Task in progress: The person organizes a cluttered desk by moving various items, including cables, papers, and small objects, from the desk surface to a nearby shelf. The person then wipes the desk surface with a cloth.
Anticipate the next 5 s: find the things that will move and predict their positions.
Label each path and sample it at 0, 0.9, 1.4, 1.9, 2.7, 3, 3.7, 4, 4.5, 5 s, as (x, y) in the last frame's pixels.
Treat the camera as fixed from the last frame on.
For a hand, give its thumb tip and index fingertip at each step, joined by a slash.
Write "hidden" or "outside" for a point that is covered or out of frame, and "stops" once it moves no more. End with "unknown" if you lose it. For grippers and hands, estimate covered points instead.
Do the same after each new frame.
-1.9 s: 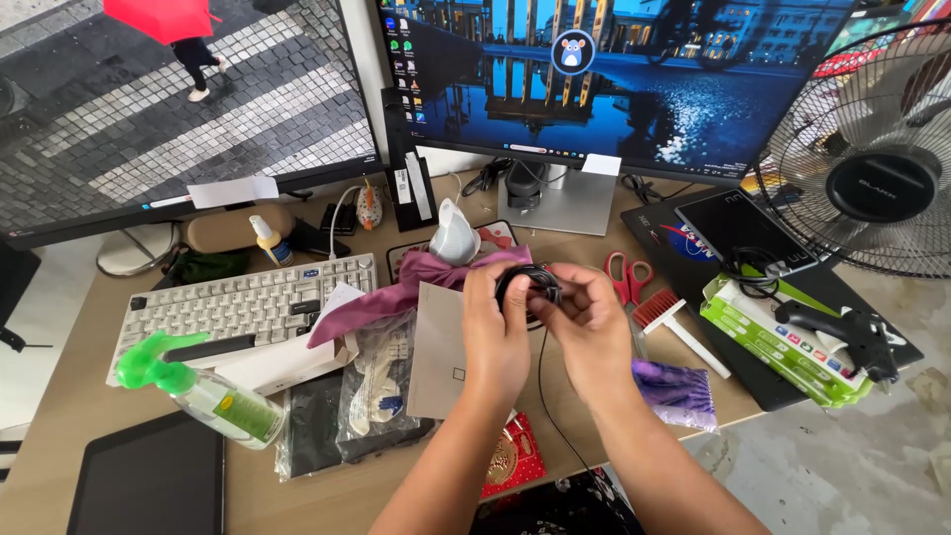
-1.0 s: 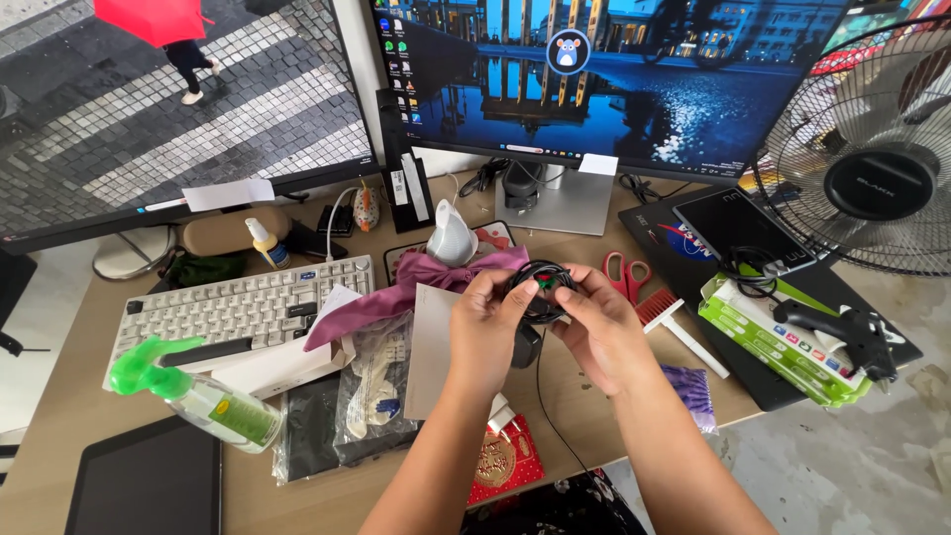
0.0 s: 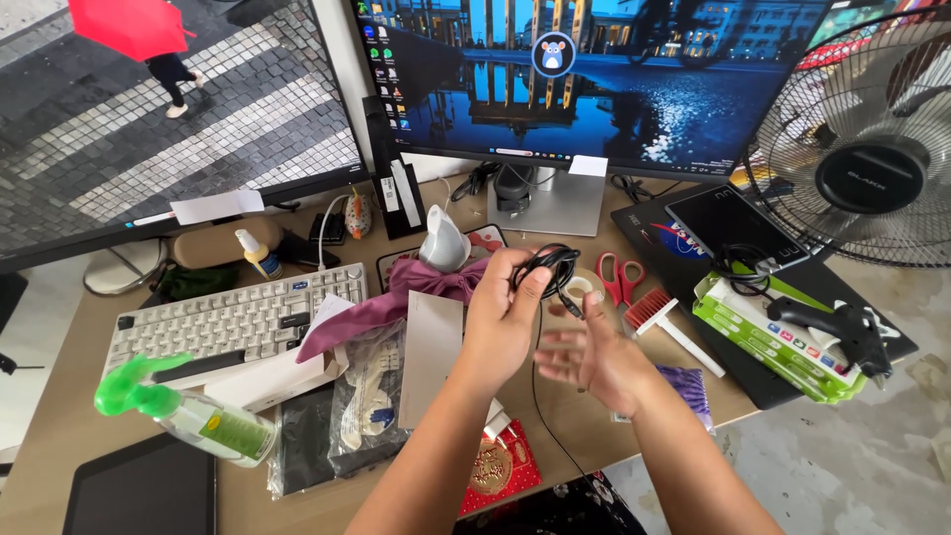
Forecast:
black wired mouse with coiled cable: (544, 275) (605, 215) (583, 219) (578, 217) (582, 209) (591, 201) (600, 229) (587, 222) (582, 218) (589, 213)
left hand: (542, 269)/(541, 270) (587, 273)/(593, 265) (570, 240)/(561, 222) (545, 242)/(546, 234) (564, 241)/(549, 233) (563, 220)/(550, 211) (581, 204)/(568, 199) (564, 209)/(568, 203) (564, 221)/(563, 215) (497, 189)/(488, 185)
right hand: (593, 291)/(551, 310) (607, 202)/(620, 191) (591, 173)/(603, 174) (583, 188)/(612, 186) (570, 194)/(597, 198) (594, 173)/(635, 169) (597, 225)/(616, 223) (596, 207)/(611, 203) (593, 207)/(611, 184) (536, 212)/(546, 205)

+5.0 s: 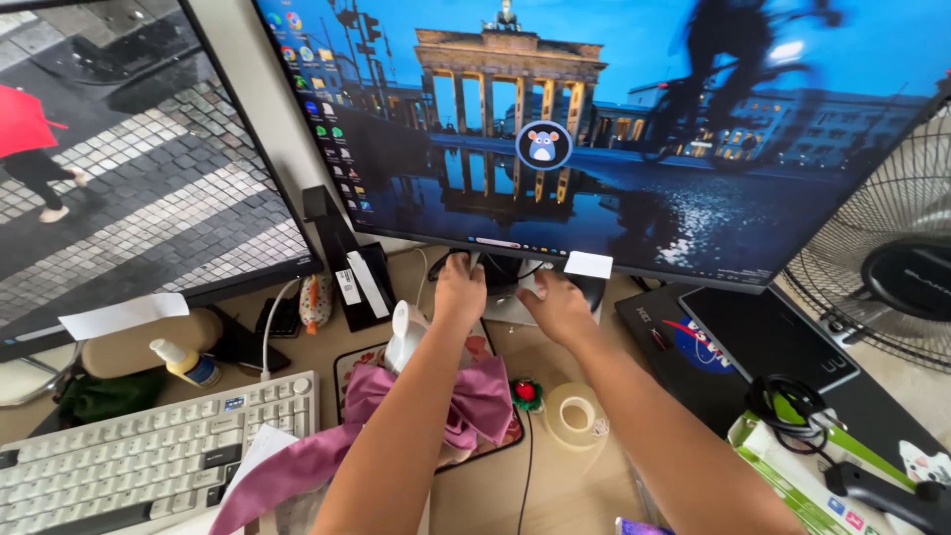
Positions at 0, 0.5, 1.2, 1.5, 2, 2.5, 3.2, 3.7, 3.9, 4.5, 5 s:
left hand: (475, 268)/(465, 260) (480, 247)/(469, 243) (476, 240)/(476, 243) (452, 252)/(449, 255) (449, 291)/(450, 287) (455, 295)/(450, 286) (496, 301)/(491, 295) (497, 298)/(491, 290) (499, 301)/(497, 294) (515, 319)/(500, 306) (509, 308)/(504, 299)
right hand: (521, 293)/(534, 281) (496, 267)/(520, 260) (516, 275)/(517, 269) (510, 300)/(505, 297) (507, 301)/(505, 301) (493, 301)/(499, 293) (538, 282)/(542, 283) (533, 289)/(541, 289) (538, 285)/(544, 277) (540, 280)/(553, 276) (535, 276)/(545, 275)

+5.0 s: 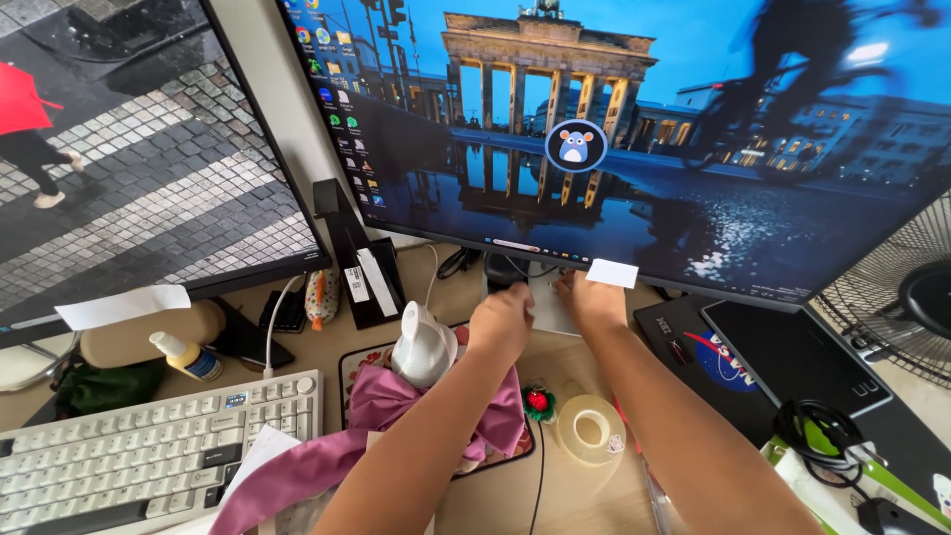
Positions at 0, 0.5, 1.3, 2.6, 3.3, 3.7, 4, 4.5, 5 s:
small coin: hidden hidden hidden (568, 394) (575, 358) (558, 315) (561, 311) hidden hidden
small coin: hidden hidden hidden (543, 413) (549, 377) (552, 360) (550, 308) stops
left hand: (528, 318)/(524, 308) (547, 292)/(543, 281) (520, 298)/(523, 290) (534, 423)/(526, 398) (544, 410)/(538, 404) (540, 360)/(538, 355) (544, 309)/(546, 308) (544, 309)/(545, 310) (553, 300)/(548, 303)
right hand: (556, 284)/(566, 282) (554, 308)/(553, 293) (557, 287)/(555, 279) (579, 484)/(570, 423) (581, 358)/(569, 358) (570, 307)/(565, 309) (568, 314)/(567, 308) (570, 333)/(571, 327) (549, 383)/(542, 377)

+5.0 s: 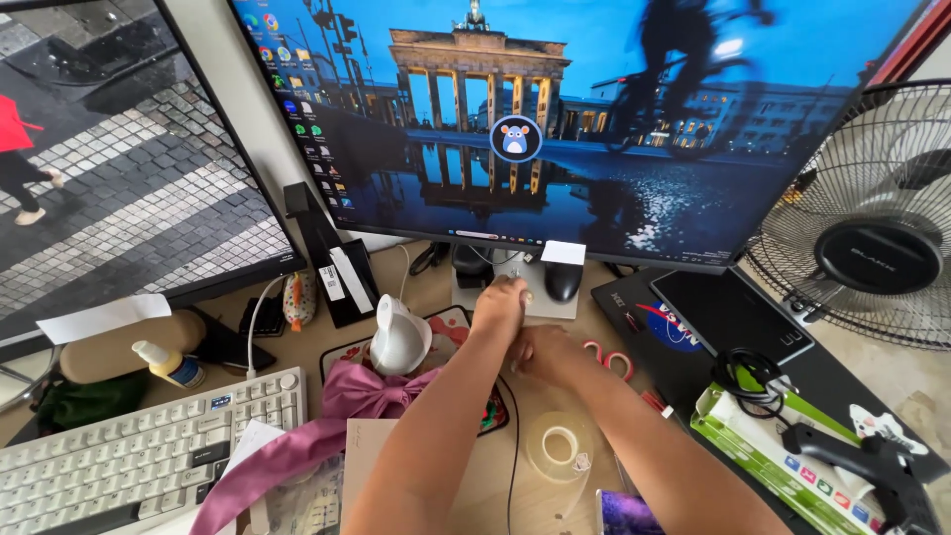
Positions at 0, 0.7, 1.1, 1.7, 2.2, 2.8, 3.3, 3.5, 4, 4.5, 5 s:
red and green crochet flower: (487, 418) (487, 418) (476, 408) (510, 289) (526, 285) stops
small coin: (517, 364) (523, 298) (520, 299) hidden hidden hidden hidden hidden hidden hidden hidden
white USB charger: outside outside outside outside outside outside outside outside outside outside (665, 526)
left hand: (523, 291)/(519, 294) (479, 335)/(474, 318) (455, 413)/(453, 364) (450, 358)/(443, 328) (416, 339)/(408, 320) (510, 416)/(505, 392) (549, 500)/(542, 462) (492, 514)/(494, 480) outside outside outside/(617, 494)
right hand: (522, 366)/(515, 361) (532, 289)/(533, 287) (481, 418)/(475, 399) (515, 290)/(517, 283) (535, 281)/(538, 277) (590, 393)/(602, 385) (573, 500)/(562, 457) (574, 458)/(569, 429) outside outside outside/(660, 501)

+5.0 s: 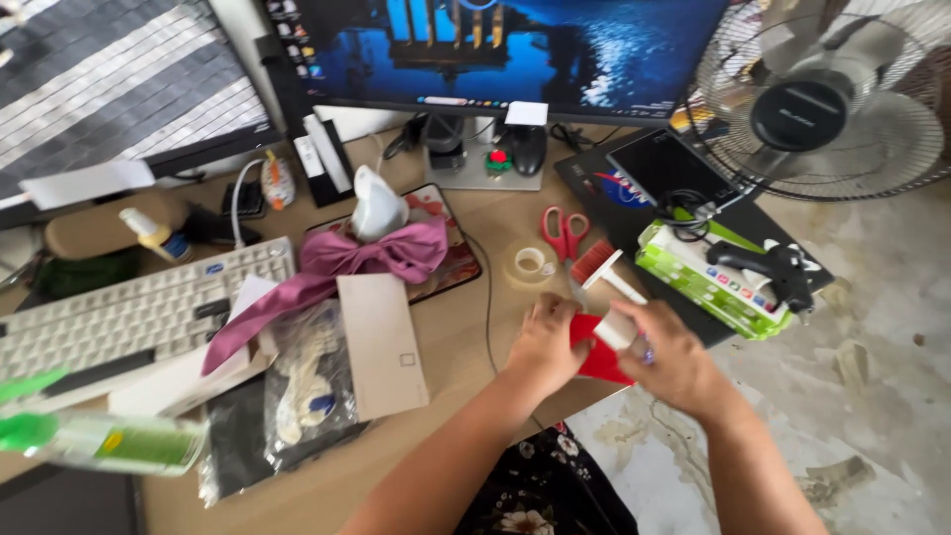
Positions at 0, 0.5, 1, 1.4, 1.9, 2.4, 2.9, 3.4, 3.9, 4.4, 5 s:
red envelope with gold emblem: (599, 351) (599, 323) (607, 349) stops
white USB charger: (617, 330) (624, 337) (538, 338) (529, 335) (528, 338) stops
white envelope with printed square: (382, 343) (382, 343) (379, 326) (394, 342) (503, 321) (576, 308) (570, 318) stops
clear plastic bag with white cable: (306, 380) (306, 380) (306, 380) (312, 386) (315, 393) (325, 389) (427, 370) (359, 382) (246, 421) stops
black item in plastic sleeve: (238, 443) (238, 443) (238, 443) (238, 443) (238, 443) (255, 426) (367, 415) (399, 465) stops
long white cardboard box: (175, 386) (175, 386) (175, 386) (175, 386) (175, 386) (175, 386) (175, 386) (195, 396) (308, 404) (349, 403) (362, 408)
left hand: (589, 342)/(578, 313) (571, 348)/(597, 321) (419, 345)/(403, 317) (390, 373)/(384, 339) (466, 380)/(431, 326) (354, 423)/(287, 400) (419, 423)/(385, 392) (283, 389)/(229, 386) (386, 388)/(360, 385) (404, 403)/(379, 346) (417, 412)/(383, 345)
right hand: (616, 353)/(611, 302) (622, 359)/(631, 310) (550, 363)/(537, 326) (538, 357)/(536, 328) (548, 325)/(538, 295) (613, 296)/(607, 285) (477, 395)/(465, 345) (431, 397)/(417, 363) (386, 386)/(372, 356) (414, 399)/(400, 367) (419, 403)/(384, 348)

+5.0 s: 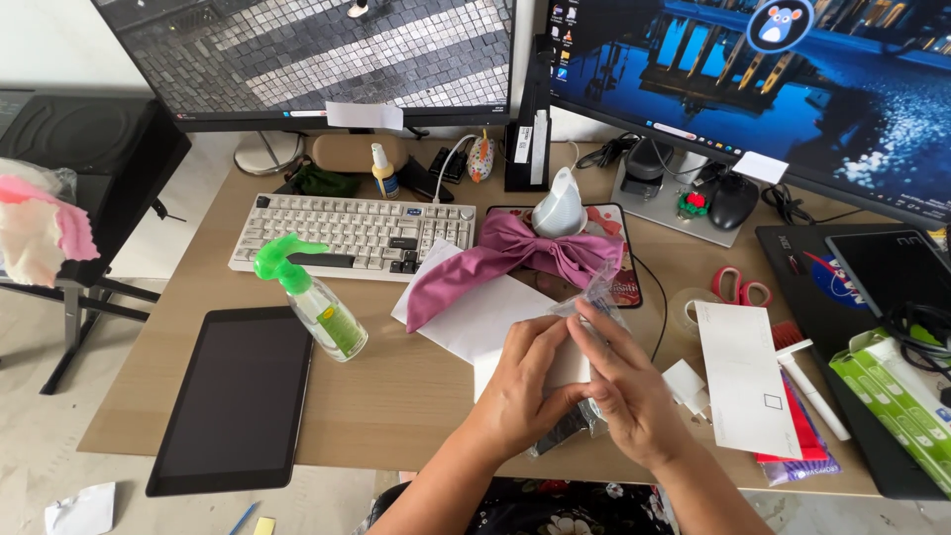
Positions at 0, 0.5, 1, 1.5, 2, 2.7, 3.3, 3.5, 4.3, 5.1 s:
clear plastic bag with white cable: (597, 302) (597, 302) (597, 302) (597, 302) (597, 302) (611, 324) (633, 318) (637, 306) (656, 293) (677, 300)
black item in plastic sleeve: (562, 428) (562, 428) (562, 428) (562, 428) (562, 428) (530, 389) (537, 375) (537, 357) hidden (512, 338)
long white cardboard box: (550, 364) (566, 338) (559, 348) (631, 334) (691, 353) (600, 397) (596, 381) (613, 364) (651, 354) (583, 357)
white sheet of paper: (475, 312) (475, 312) (475, 312) (475, 312) (475, 312) (507, 305) (484, 307) (485, 298) (562, 303) (550, 334)
left hand: (592, 390)/(575, 320) (593, 378)/(545, 298) (584, 374)/(558, 326) (511, 349)/(488, 321) (584, 358)/(539, 289) (475, 361)/(512, 304) (457, 344)/(468, 339) (456, 331)/(455, 334) (502, 272)/(507, 264) (361, 335)/(290, 336)
right hand: (597, 383)/(574, 323) (566, 402)/(604, 306) (562, 387)/(569, 331) (659, 319)/(688, 255) (727, 308)/(750, 262) (608, 353)/(618, 311) (609, 335)/(624, 311) (635, 316)/(649, 301) (686, 307)/(690, 291) (588, 309)/(617, 277)

